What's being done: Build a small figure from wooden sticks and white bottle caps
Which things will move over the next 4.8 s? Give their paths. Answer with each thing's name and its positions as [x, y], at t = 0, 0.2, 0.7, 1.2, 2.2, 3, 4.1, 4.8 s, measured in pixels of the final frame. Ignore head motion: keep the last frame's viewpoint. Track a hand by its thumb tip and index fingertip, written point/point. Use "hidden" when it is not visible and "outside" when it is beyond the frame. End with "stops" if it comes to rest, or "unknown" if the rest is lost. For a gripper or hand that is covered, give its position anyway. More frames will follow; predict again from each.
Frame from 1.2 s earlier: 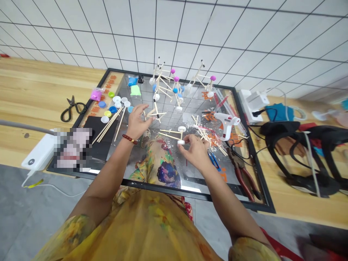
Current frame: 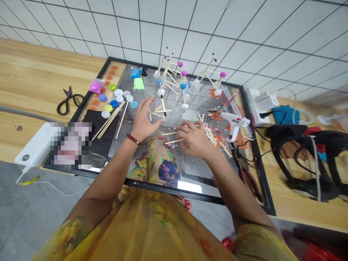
stick frame with black-tipped handlebar: [159, 112] [159, 112] [160, 111] [162, 115] [162, 114] [168, 117] [163, 113] [163, 114]
stick axle with two white cap wheels: [174, 138] [173, 137] [176, 132] [183, 127] [181, 124] [181, 122] [177, 124] [179, 127]
left hand: [165, 120]/[157, 97] [164, 119]/[157, 98] [159, 115]/[161, 110] [158, 115]/[159, 116] [159, 114]/[160, 114] [166, 118]/[166, 112] [165, 112]/[165, 114] [173, 114]/[167, 117]
right hand: [183, 141]/[177, 139] [180, 140]/[178, 141] [178, 135]/[177, 135] [182, 126]/[182, 126] [180, 124]/[181, 124] [180, 123]/[182, 124] [175, 124]/[175, 124] [184, 110]/[182, 110]

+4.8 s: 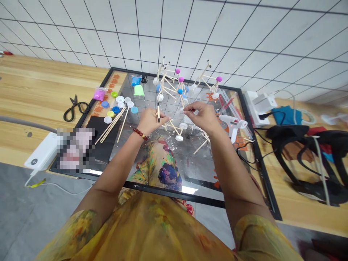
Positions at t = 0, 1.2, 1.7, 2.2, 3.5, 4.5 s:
stick frame with black-tipped handlebar: [161, 118] [160, 119] [159, 121] [159, 121] [157, 116] [149, 104]
left hand: [171, 118]/[166, 121] [172, 122]/[166, 122] [172, 123]/[165, 124] [173, 123]/[165, 124] [155, 114]/[154, 115] [147, 105]/[146, 104]
right hand: [181, 114]/[180, 114] [174, 124]/[170, 123] [175, 127]/[171, 125] [173, 128]/[171, 124] [171, 125]/[171, 124] [171, 125]/[172, 124]

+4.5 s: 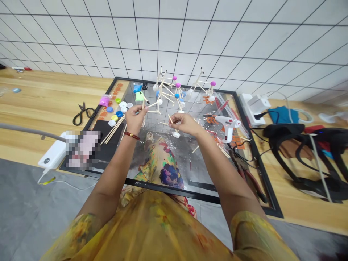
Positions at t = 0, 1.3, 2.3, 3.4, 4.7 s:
stick axle with two white cap wheels: [173, 126] [169, 129] [172, 127] [155, 151] [154, 153]
left hand: [147, 108]/[146, 108] [157, 127]/[160, 125] [163, 130]/[166, 128] [157, 160]/[154, 165] [149, 156]/[152, 150]
right hand: [170, 126]/[170, 125] [178, 129]/[178, 129] [174, 130]/[179, 127] [162, 147]/[163, 142] [162, 157]/[160, 158]

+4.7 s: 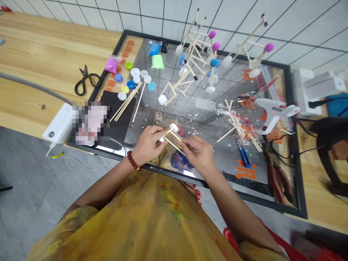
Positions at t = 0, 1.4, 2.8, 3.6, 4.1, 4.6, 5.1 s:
left hand: [165, 140]/[170, 133] [166, 140]/[170, 134] [163, 133]/[163, 138] [164, 133]/[162, 138] [165, 129]/[163, 135] [170, 129]/[168, 137] [171, 130]/[169, 137]
right hand: [182, 142]/[179, 143] [182, 141]/[178, 142] [178, 147]/[178, 148] [182, 145]/[186, 136] [190, 133]/[188, 133] [184, 134]/[184, 135] [184, 133]/[183, 135]

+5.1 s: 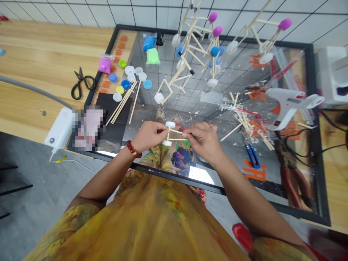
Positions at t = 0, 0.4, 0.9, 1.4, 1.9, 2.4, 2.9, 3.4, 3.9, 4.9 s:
stick axle with two white cap wheels: [173, 135] [173, 134] [174, 133] [184, 131] [191, 135] [190, 137] [187, 138] [184, 140] [188, 142] [189, 142]
left hand: [168, 131]/[167, 138] [168, 130]/[165, 139] [169, 142]/[169, 132] [176, 133]/[179, 136] [185, 135]/[184, 141] [207, 125]/[199, 121] [191, 121]/[187, 120] [175, 130]/[174, 126] [181, 137]/[181, 138] [183, 138]/[183, 139]
right hand: [183, 133]/[182, 135] [184, 131]/[182, 133] [194, 127]/[193, 125] [208, 121]/[194, 124] [195, 133]/[192, 137] [195, 133]/[193, 139] [195, 138]/[192, 131] [196, 136]/[194, 125] [195, 145]/[194, 148] [192, 141]/[193, 148]

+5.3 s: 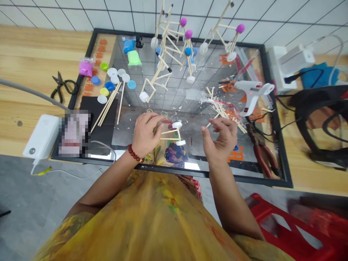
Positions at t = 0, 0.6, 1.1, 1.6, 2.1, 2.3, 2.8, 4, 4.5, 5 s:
stick frame with black-tipped handlebar: [157, 80] [157, 80] [157, 80] [157, 80] [151, 103] [149, 107] [141, 104] [146, 111] [154, 117] [158, 116]
stick axle with two white cap wheels: [175, 135] [175, 135] [175, 135] [175, 135] [175, 135] [175, 135] [162, 135] [178, 129] [178, 128] [176, 127]
left hand: [161, 125]/[164, 120] [153, 119]/[154, 106] [160, 92]/[144, 66] [155, 91]/[156, 81] [147, 114]/[147, 105] [147, 113]/[146, 108] [142, 109]/[141, 108] [147, 116]/[145, 114] [151, 121]/[151, 119] [154, 120]/[154, 119]
right hand: [205, 128]/[208, 122] [200, 130]/[208, 118] [176, 123]/[176, 121] [170, 129]/[169, 124] [167, 110]/[167, 101] [167, 109]/[166, 106] [166, 142]/[164, 139] [175, 133]/[175, 132] [176, 131]/[177, 131] [173, 128]/[177, 119]

